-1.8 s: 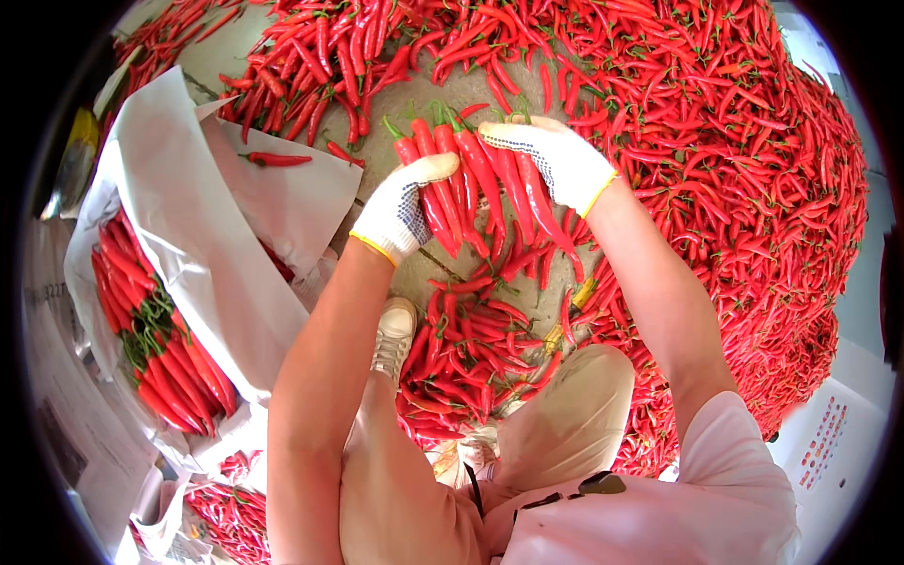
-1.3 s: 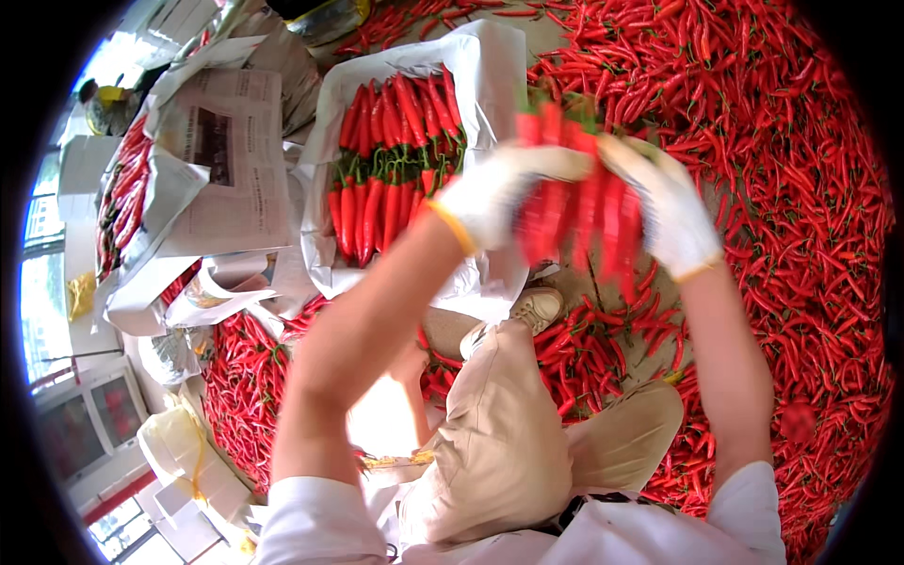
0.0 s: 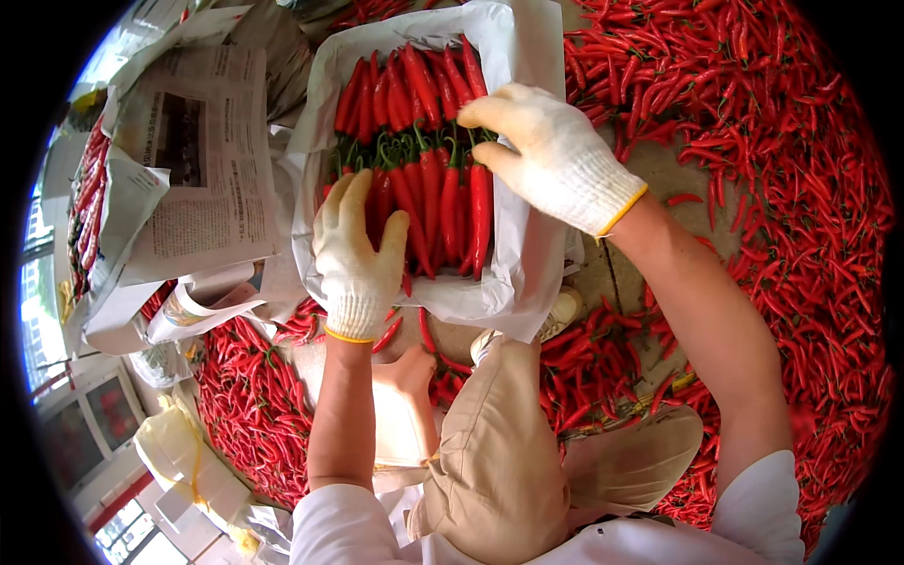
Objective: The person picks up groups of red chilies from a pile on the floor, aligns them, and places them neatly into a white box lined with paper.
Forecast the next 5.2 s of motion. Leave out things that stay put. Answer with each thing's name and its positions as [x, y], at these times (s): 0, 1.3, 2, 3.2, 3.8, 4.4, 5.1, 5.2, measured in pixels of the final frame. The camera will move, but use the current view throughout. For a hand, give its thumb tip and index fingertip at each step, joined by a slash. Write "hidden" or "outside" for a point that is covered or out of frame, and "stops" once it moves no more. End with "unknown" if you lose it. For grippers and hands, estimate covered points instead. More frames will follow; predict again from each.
left hand: [394, 217]/[363, 174] [411, 263]/[392, 266] [445, 203]/[454, 145] [633, 247]/[619, 218] stops
right hand: [487, 144]/[479, 115] [595, 179]/[600, 152] [705, 238]/[712, 227] [717, 303]/[715, 308] [701, 298]/[702, 292] [689, 280]/[686, 273] [704, 292]/[706, 275] [697, 296]/[700, 285]

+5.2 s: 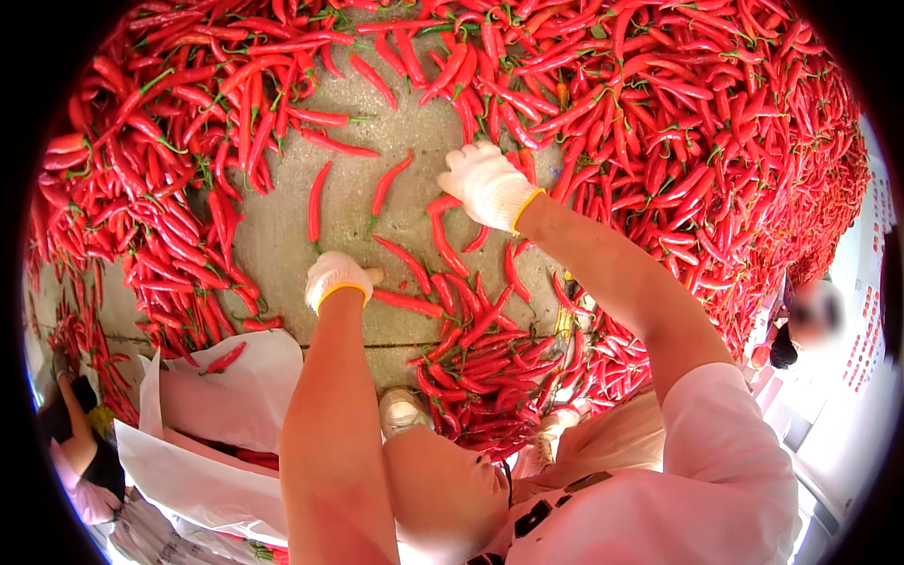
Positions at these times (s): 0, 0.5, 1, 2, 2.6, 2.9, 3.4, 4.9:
plump red chili: hidden [482, 53] [487, 92] [504, 253] [575, 241] [551, 260] [539, 296] hidden
loose cluster of red chilies: [473, 85] [456, 73] [431, 215] [431, 215] [431, 215] [431, 215] [473, 276] [468, 285]
left hand: [377, 275]/[340, 272] [381, 273]/[342, 272] [385, 273]/[345, 272] [375, 278]/[339, 274] [355, 202]/[319, 199] [382, 108]/[345, 87] [445, 265]/[430, 247] [418, 413]/[434, 390]
right hand: [469, 198]/[457, 184] [484, 68]/[477, 47] [491, 109]/[484, 83] [516, 257]/[496, 235] [572, 253]/[575, 230] [549, 273]/[563, 255] [535, 320]/[533, 295] [494, 357]/[493, 335]

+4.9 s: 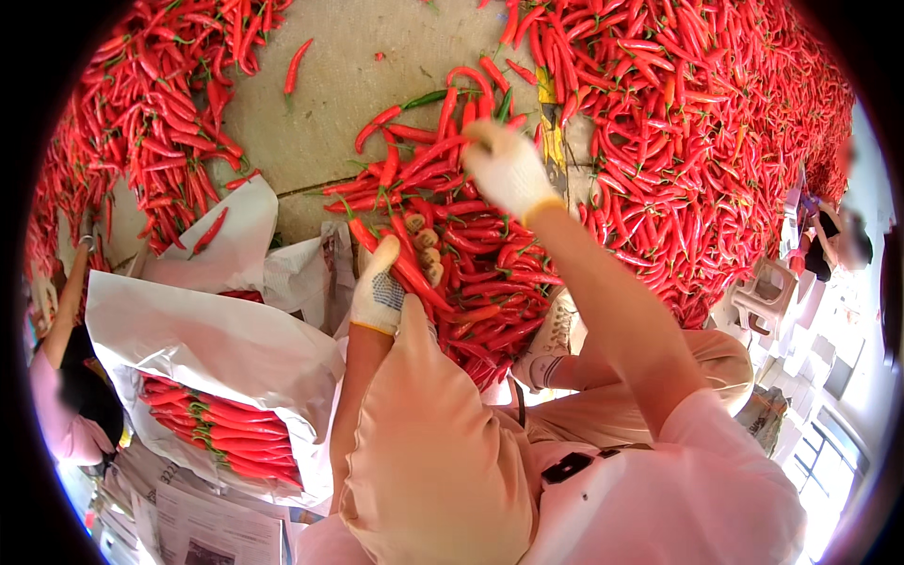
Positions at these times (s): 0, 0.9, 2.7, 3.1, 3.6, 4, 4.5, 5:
small bunch of long red chilies: [404, 266] [378, 263] [389, 274] [404, 250] [524, 184] [775, 240] [760, 241] [761, 242]
long orange-red chili: hidden [365, 203] [364, 198] [457, 203] [865, 229] [869, 334] [877, 364] [877, 367]
left hand: [391, 237]/[414, 221] [366, 246]/[378, 224] [376, 265]/[389, 237] [403, 240]/[419, 217] [610, 201]/[600, 71] unknown
right hand: [466, 153]/[465, 140] [452, 196]/[458, 179] [401, 200]/[402, 187] [505, 173]/[517, 181] [857, 174]/[814, 74] unknown

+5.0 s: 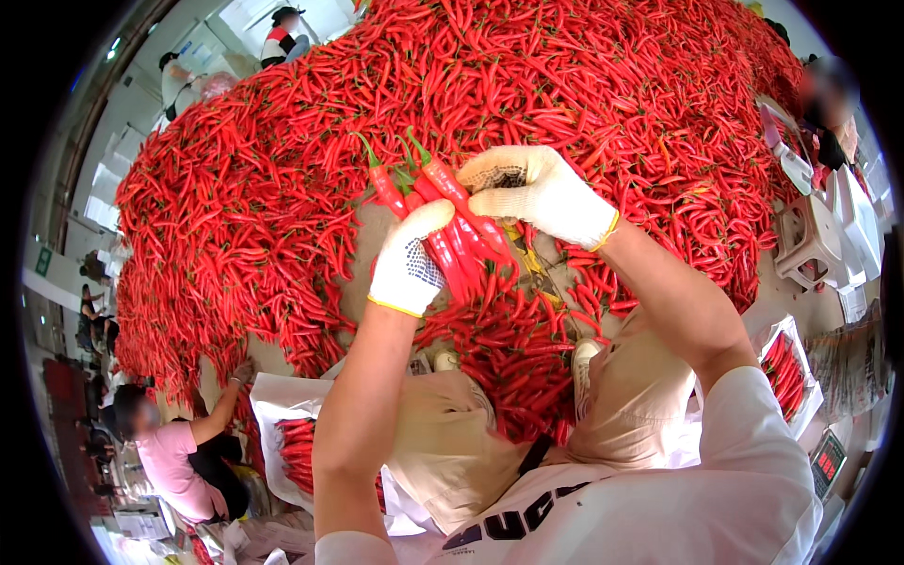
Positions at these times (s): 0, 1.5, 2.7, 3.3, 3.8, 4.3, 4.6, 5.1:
small bunch of long red chilies: [441, 233] [300, 508] [301, 456] [300, 449] hidden hidden hidden hidden
left hand: [442, 205]/[454, 180] [275, 494]/[271, 488] [290, 446]/[278, 414] [296, 446]/[302, 455] [326, 342]/[310, 344] [285, 331]/[273, 335] [401, 241]/[389, 217] [516, 259]/[512, 241]
right hand: [474, 209]/[459, 185] [501, 293]/[493, 282] [544, 288]/[545, 273] [534, 294]/[529, 280] [544, 280]/[545, 270] [572, 254]/[598, 248] [579, 256]/[597, 254] [609, 260]/[616, 254]

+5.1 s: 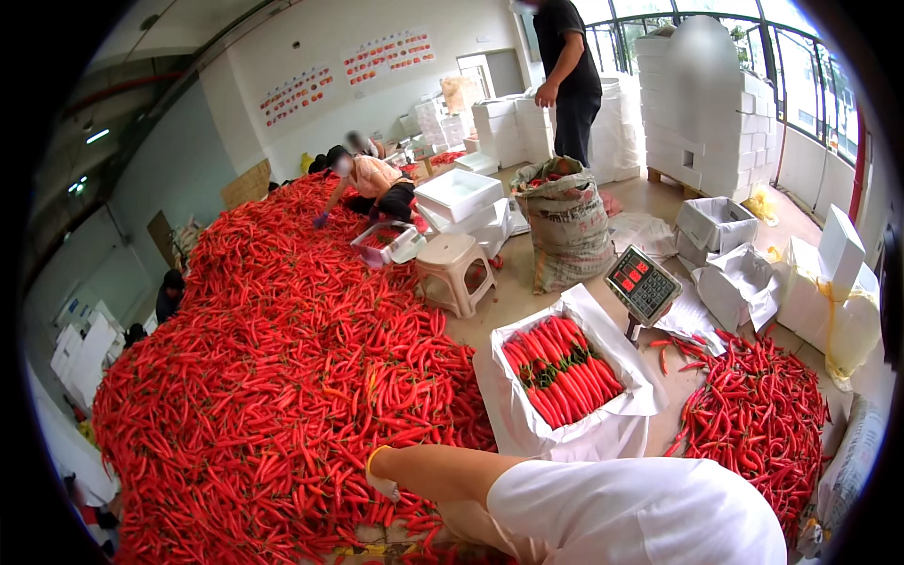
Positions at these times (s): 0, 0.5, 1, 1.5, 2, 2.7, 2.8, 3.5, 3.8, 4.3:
left hand: [364, 561]/[351, 554] outside outside outside outside outside outside outside outside outside
right hand: [390, 499]/[391, 489] [392, 490]/[394, 483] [393, 487]/[396, 475] stops

